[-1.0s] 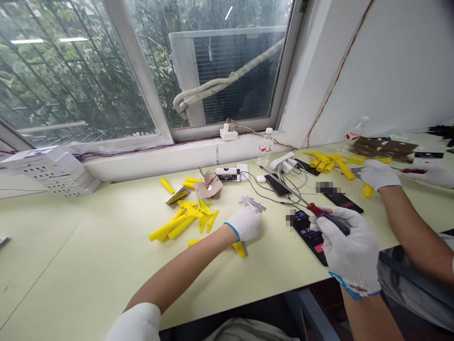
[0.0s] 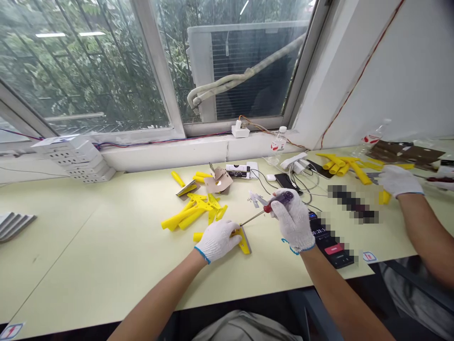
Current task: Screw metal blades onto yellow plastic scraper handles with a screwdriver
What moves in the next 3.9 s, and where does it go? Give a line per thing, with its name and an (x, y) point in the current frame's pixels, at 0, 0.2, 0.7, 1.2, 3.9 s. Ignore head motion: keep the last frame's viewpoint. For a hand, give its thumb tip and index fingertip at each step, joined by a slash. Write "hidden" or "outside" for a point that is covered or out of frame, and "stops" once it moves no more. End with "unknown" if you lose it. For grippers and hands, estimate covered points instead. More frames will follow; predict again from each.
red-handled screwdriver: (267, 208) (266, 209) (261, 212) (258, 207) (244, 199)
right hand: (273, 201)/(275, 195) (272, 201)/(274, 195) (266, 199)/(265, 196) (261, 201)/(260, 194) (232, 191)/(234, 184)

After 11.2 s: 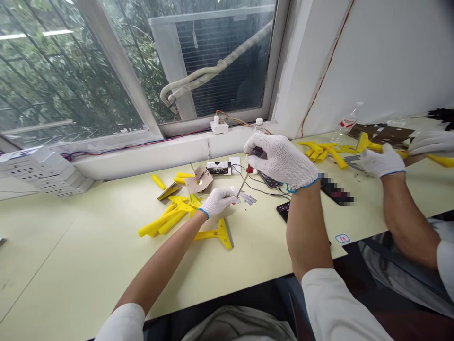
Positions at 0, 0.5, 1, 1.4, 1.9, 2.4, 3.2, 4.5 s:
red-handled screwdriver: hidden hidden hidden (245, 191) (294, 229) (259, 207) (243, 197) (242, 198)
yellow scraper with metal blade: (221, 233) (221, 233) (212, 254) (208, 260) (208, 260) (208, 222) (216, 220) (215, 221)
left hand: (236, 200)/(237, 204) (222, 210)/(225, 204) (199, 246)/(206, 239) (216, 227)/(220, 228) (221, 214)/(232, 207) (198, 232)/(208, 228) (217, 226)/(221, 222) (216, 226)/(221, 224)

